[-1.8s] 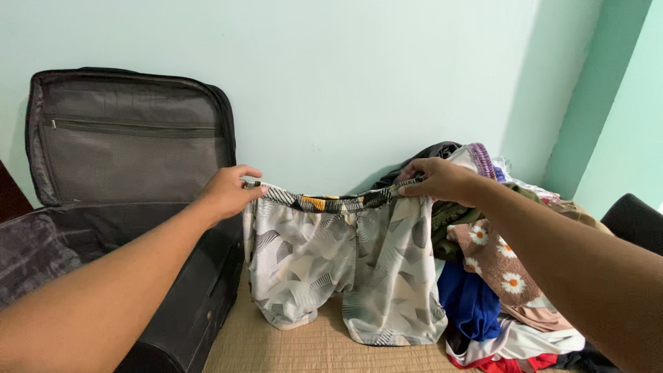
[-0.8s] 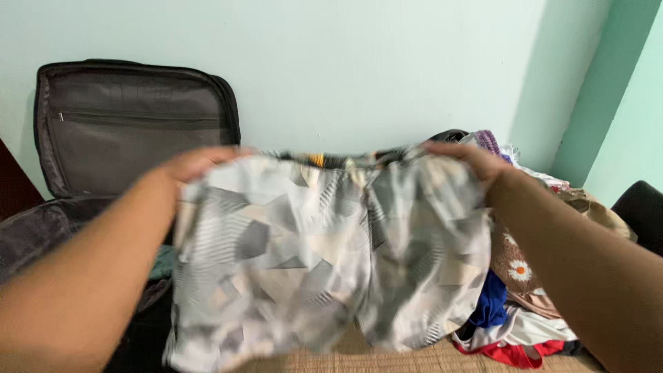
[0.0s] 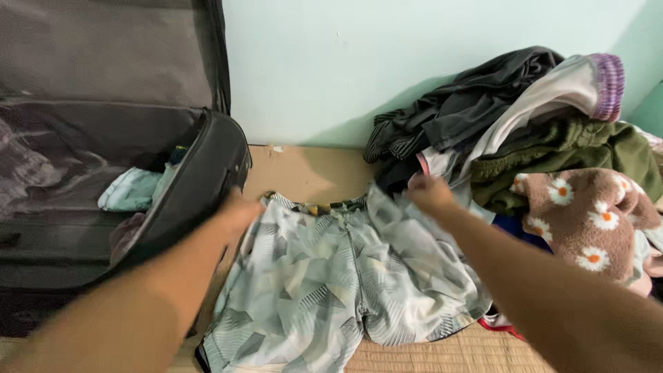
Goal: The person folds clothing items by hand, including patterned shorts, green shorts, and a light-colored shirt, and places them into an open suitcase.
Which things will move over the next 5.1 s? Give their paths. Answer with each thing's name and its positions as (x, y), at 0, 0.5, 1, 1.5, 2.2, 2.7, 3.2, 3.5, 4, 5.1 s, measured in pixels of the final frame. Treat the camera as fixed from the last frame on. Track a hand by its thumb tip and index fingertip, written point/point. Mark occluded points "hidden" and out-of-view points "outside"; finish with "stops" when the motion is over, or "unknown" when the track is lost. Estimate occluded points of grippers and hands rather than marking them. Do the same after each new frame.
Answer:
gray geometric patterned shorts: (342, 275) (333, 278) (338, 295) (335, 299) (340, 311) (345, 306) (352, 304) (353, 305) (371, 311) (352, 300)
left hand: (265, 206)/(240, 190) (246, 301)/(233, 302) (221, 325)/(216, 324) (239, 345)/(198, 340) (342, 355)/(338, 346) (405, 356)/(398, 358) outside (375, 350)/outside (377, 253)/(376, 256) (368, 190)/(365, 189)
right hand: (403, 194)/(409, 184) (409, 278)/(426, 282) (431, 303)/(438, 315) (416, 310)/(434, 310) outside (464, 308)/(482, 308) (488, 333)/(508, 331) (471, 346)/(495, 351) (485, 348)/(505, 353) (415, 320)/(400, 303)

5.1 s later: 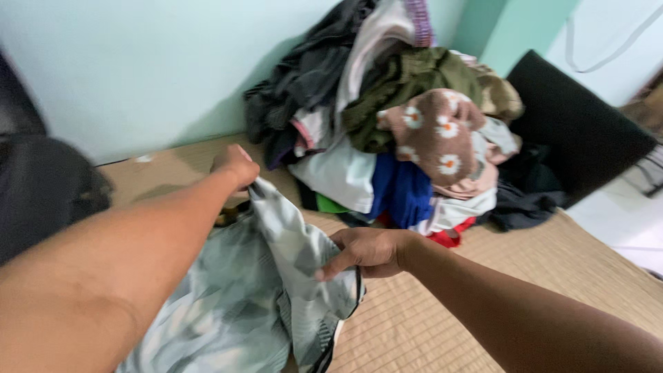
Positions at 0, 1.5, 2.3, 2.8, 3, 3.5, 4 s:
gray geometric patterned shorts: (264, 285) (252, 287) (257, 286) (270, 240) (271, 242) (265, 250) (244, 254)
left hand: (254, 168)/(250, 168) (173, 258)/(167, 266) (183, 228)/(175, 231) (163, 248)/(167, 246) (167, 251)/(170, 251) (151, 251)/(153, 247) (129, 271)/(124, 277)
right hand: (322, 278)/(308, 268) (317, 262)/(323, 267) (319, 279)/(321, 281) (364, 187)/(372, 194) (348, 240)/(353, 242) (329, 278)/(345, 302) (320, 258)/(322, 257)

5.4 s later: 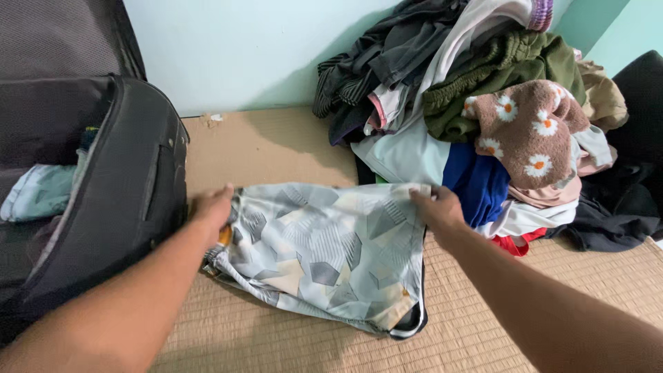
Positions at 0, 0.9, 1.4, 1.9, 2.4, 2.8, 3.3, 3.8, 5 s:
gray geometric patterned shorts: (323, 252) (317, 267) (324, 275) (318, 285) (322, 292) (318, 298) (319, 285) (319, 285) (326, 292)
left hand: (229, 187)/(226, 196) (210, 267)/(204, 273) (217, 268)/(195, 275) (212, 290)/(198, 292) (208, 293)/(197, 300) (233, 281)/(225, 254) (252, 283)/(226, 252) (253, 280)/(229, 251) (243, 363)/(242, 346)
right hand: (411, 191)/(421, 191) (396, 282)/(408, 276) (414, 287)/(446, 272) (408, 322)/(429, 314) (427, 312)/(443, 315) (381, 306)/(382, 286) (270, 273)/(281, 234) (361, 234)/(386, 206) (356, 352)/(346, 330)

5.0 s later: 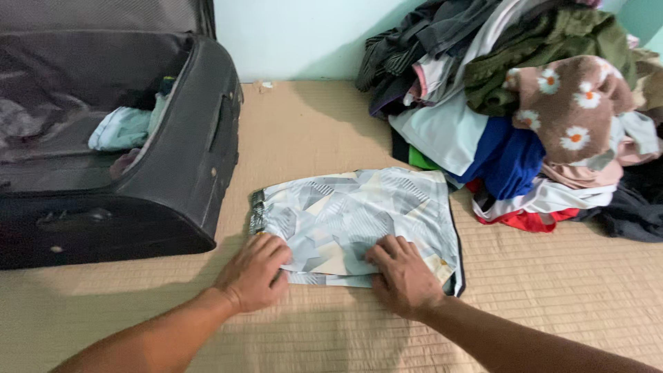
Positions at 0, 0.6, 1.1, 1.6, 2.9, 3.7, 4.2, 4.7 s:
left hand: (285, 273)/(284, 260) (268, 281)/(274, 275) (260, 280)/(276, 271) (279, 231)/(274, 216) (296, 220)/(276, 207) (282, 209)/(248, 198) (281, 222)/(270, 229) (278, 217)/(279, 222)
right hand: (379, 280)/(372, 261) (427, 307)/(415, 286) (435, 307)/(430, 288) (378, 268)/(378, 245) (337, 222)/(348, 187) (404, 199)/(423, 174) (435, 232)/(455, 226) (433, 217)/(427, 220)

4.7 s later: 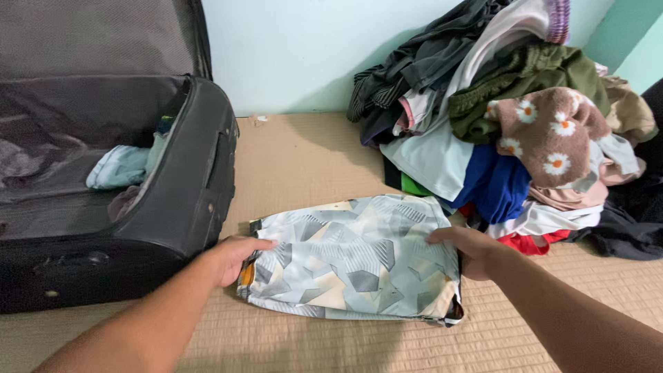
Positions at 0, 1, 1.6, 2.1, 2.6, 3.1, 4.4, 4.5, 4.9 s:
gray geometric patterned shorts: (352, 259) (353, 248) (354, 237) (357, 248) (355, 252) (345, 237) (350, 239) stops
left hand: (276, 245)/(276, 249) (268, 229)/(273, 225) (262, 217)/(261, 207) (245, 245)/(257, 240) (269, 226)/(259, 238) (260, 244)/(238, 232) (274, 256)/(276, 252) (273, 256)/(274, 253) (280, 218)/(275, 215)
right hand: (428, 239)/(421, 241) (442, 219)/(430, 221) (452, 230)/(448, 221) (453, 258)/(450, 250) (427, 251)/(440, 264) (436, 220)/(451, 209) (434, 240)/(445, 250) (437, 241)/(447, 249) (413, 204)/(430, 213)

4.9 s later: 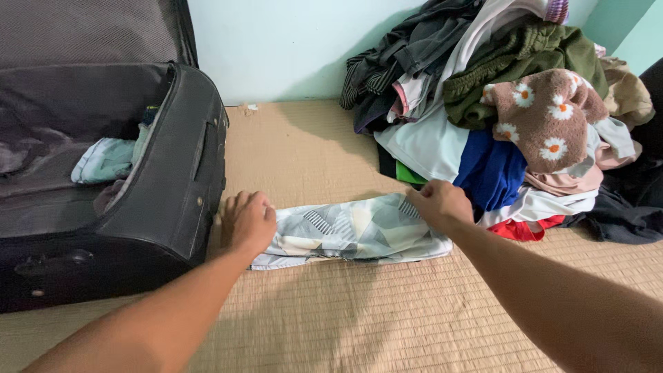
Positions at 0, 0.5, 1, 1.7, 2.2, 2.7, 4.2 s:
left hand: (272, 210)/(267, 208) (275, 219)/(261, 205) (285, 202)/(269, 199) (279, 220)/(267, 200) (276, 230)/(264, 209) stops
right hand: (409, 193)/(426, 203) (400, 196)/(416, 202) (421, 190)/(436, 193) (294, 210)/(299, 183) (338, 220)/(352, 195) (390, 231)/(406, 201) (346, 222)/(359, 196)

